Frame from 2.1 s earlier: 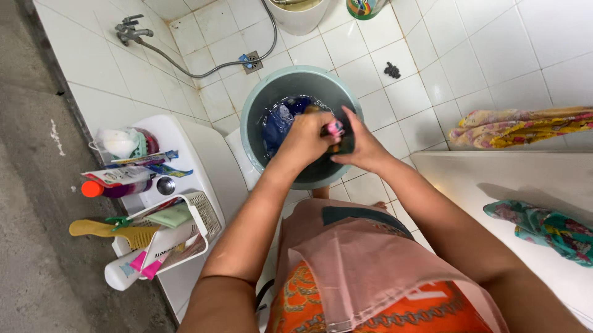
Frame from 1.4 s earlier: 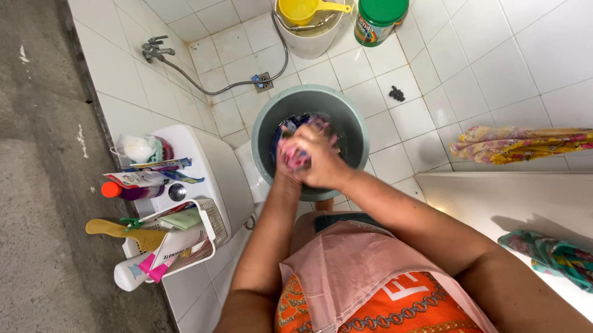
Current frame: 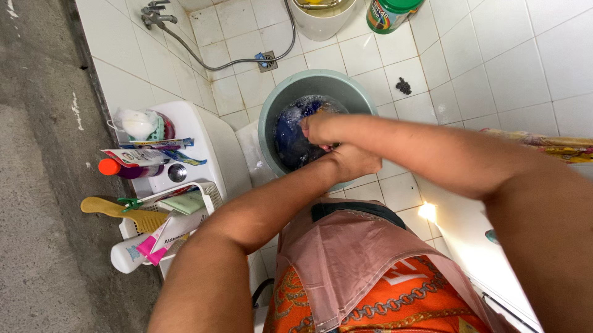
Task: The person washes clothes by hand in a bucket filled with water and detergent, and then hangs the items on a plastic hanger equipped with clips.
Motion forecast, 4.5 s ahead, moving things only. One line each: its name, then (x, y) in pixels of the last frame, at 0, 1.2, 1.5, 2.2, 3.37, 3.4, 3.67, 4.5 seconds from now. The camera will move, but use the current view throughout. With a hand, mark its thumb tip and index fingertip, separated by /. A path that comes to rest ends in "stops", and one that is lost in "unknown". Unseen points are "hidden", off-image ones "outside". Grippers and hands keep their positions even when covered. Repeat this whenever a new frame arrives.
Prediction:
pink floral underwear: (328, 146) (453, 171) (481, 180) (546, 220) (522, 209) (519, 209) (504, 220) (498, 216)
green plaid underwear: hidden (441, 196) (455, 209) (493, 248) (504, 255) (503, 253) (481, 244) (565, 304)
left hand: (368, 157)/(367, 151) (442, 175)/(448, 164) (495, 153)/(491, 159) (550, 223)/(575, 217) (566, 212)/(568, 205) (562, 213)/(568, 205) (547, 233)/(561, 224) (436, 201)/(443, 186)
right hand: (317, 141)/(309, 140) (467, 167)/(457, 155) (480, 212)/(477, 187) (513, 208)/(498, 223) (483, 218)/(499, 218) (475, 218)/(499, 220) (493, 214)/(524, 221) outside/(579, 266)

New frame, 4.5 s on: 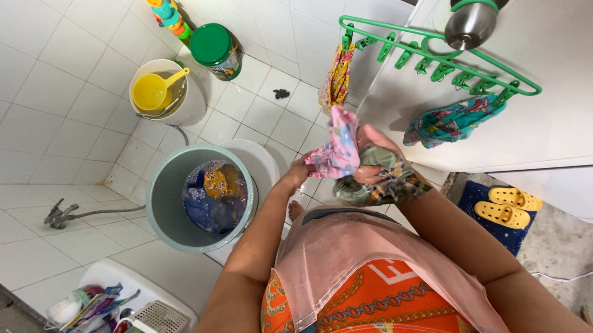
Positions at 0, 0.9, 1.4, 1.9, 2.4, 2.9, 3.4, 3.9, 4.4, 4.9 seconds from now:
pink floral underwear: (335, 148) (327, 142) (369, 155) (379, 157) (430, 161) (467, 134) (467, 125) (444, 115) (425, 109) (425, 109)
green plaid underwear: (380, 180) (423, 156) (412, 164) (426, 171) (455, 173) (488, 152) (477, 147) (471, 149) (409, 139) (352, 139)
left hand: (316, 166)/(316, 150) (281, 168)/(282, 162) (326, 184)/(331, 180) (343, 176)/(353, 163) (486, 99)/(483, 75) (475, 97)/(479, 92) (477, 92)/(481, 90) (460, 120)/(454, 94) (372, 153)/(373, 128) (330, 140)/(325, 122)
right hand: (376, 123)/(355, 152) (378, 150)/(382, 140) (410, 128)/(411, 123) (414, 146)/(416, 140) (447, 146)/(448, 143) (497, 115)/(504, 113) (495, 112)/(499, 107) (509, 116)/(513, 114) (434, 135)/(440, 114) (374, 124)/(377, 111)

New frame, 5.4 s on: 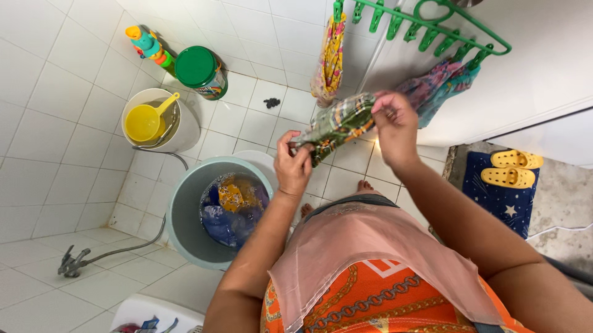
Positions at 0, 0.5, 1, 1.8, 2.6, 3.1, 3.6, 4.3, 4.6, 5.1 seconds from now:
green plaid underwear: (338, 125) (320, 139) (321, 137) (375, 90) (356, 76) (368, 67) (358, 75) stops
orange floral underwear: (234, 193) (234, 193) (234, 193) (234, 193) (234, 193) (234, 193) (234, 193) (234, 193) (239, 205) (199, 199)
blue patterned underwear: (221, 222) (221, 222) (221, 222) (221, 222) (221, 222) (221, 222) (221, 222) (210, 205) (203, 203) (159, 205)
left hand: (304, 150)/(305, 153) (296, 164)/(271, 124) (290, 164)/(290, 125) (350, 18)/(345, 4) (352, 42)/(348, 34) (363, 41)/(358, 27) (235, 173)/(231, 170) (226, 209)/(220, 214) (227, 202)/(224, 207) (164, 219)/(160, 225)
right hand: (373, 110)/(374, 104) (371, 141)/(343, 126) (355, 127)/(347, 110) (378, 63)/(379, 60) (371, 47)/(374, 46) (375, 44)/(369, 47) (376, 109)/(375, 109) (329, 152)/(328, 149) (281, 178)/(275, 170) (211, 195)/(201, 174)

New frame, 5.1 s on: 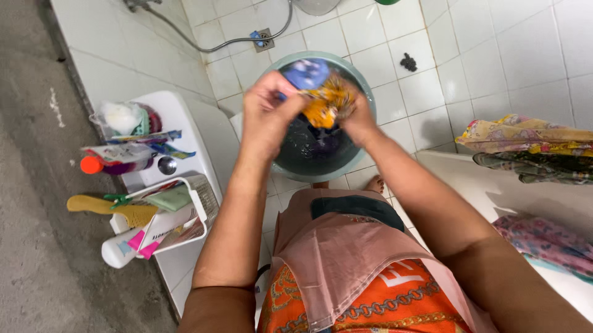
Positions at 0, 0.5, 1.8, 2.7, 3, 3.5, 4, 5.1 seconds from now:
orange floral underwear: (324, 104) (297, 136) (320, 138) (468, 146) (490, 175) (524, 219) (492, 204) (478, 198)
blue patterned underwear: (306, 76) hidden (360, 175) (497, 128) (506, 214) (542, 263) (499, 259) (480, 264)
left hand: (303, 98)/(294, 99) (288, 94)/(316, 104) (358, 179)/(359, 170) (456, 167)/(484, 115) (485, 195)/(509, 167) (517, 235)/(530, 219) (486, 171)/(485, 172) (526, 182)/(541, 185)
right hand: (325, 104)/(337, 76) (302, 151)/(293, 123) (310, 143)/(316, 147) (516, 125)/(468, 112) (517, 183)/(499, 164) (559, 232)/(522, 203) (492, 241)/(512, 218) (463, 227)/(455, 206)

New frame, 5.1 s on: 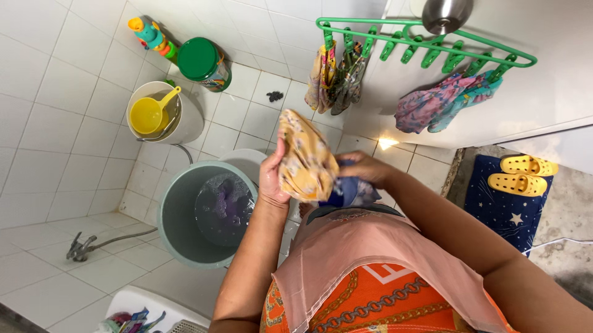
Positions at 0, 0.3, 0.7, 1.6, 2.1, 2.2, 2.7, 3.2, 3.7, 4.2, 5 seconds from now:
orange floral underwear: (306, 159) (312, 174) (325, 177) (308, 152) (338, 149) (345, 155) (376, 124) (371, 96) (363, 93) (366, 85) (366, 85)
blue patterned underwear: (353, 191) (358, 186) (381, 172) (374, 150) (377, 160) (378, 162) (397, 134) (392, 104) (385, 93) (388, 101) (364, 141)
left hand: (280, 141)/(301, 127) (297, 161)/(319, 141) (298, 208)/(313, 207) (282, 164)/(274, 145) (338, 154)/(328, 149) (339, 156)/(339, 159) (366, 46)/(358, 36) (350, 47)/(357, 50) (352, 61)/(358, 57) (359, 80)/(348, 65) (347, 142)/(340, 130)
right hand: (333, 177)/(323, 168) (340, 165)/(319, 154) (361, 177)/(341, 167) (347, 174)/(352, 165) (372, 143)/(375, 134) (370, 143)/(372, 139) (391, 121)/(393, 117) (388, 84)/(391, 79) (383, 72)/(387, 67) (388, 71)/(393, 66) (385, 131)/(380, 125)

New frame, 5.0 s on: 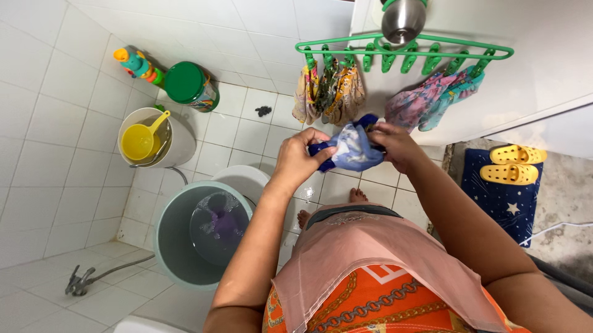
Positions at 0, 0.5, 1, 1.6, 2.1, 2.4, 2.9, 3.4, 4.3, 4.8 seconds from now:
blue patterned underwear: (350, 148) (315, 162) (319, 145) (343, 145) (360, 157) (365, 146) (369, 138) (408, 144) (426, 111) (401, 106)
left hand: (332, 151)/(325, 140) (315, 159)/(319, 143) (262, 151)/(264, 136) (291, 152)/(289, 155) (355, 150)/(357, 139) (342, 130)/(343, 128) (317, 134)/(319, 131) (424, 76)/(421, 60) (420, 67)/(434, 67) (420, 88)/(412, 71)
right hand: (370, 136)/(365, 131) (325, 157)/(321, 132) (378, 141)/(368, 136) (399, 133)/(395, 121) (375, 163)/(356, 143) (406, 150)/(406, 148) (422, 119)/(425, 113) (407, 118)/(410, 111) (440, 85)/(446, 81) (424, 87)/(428, 83)

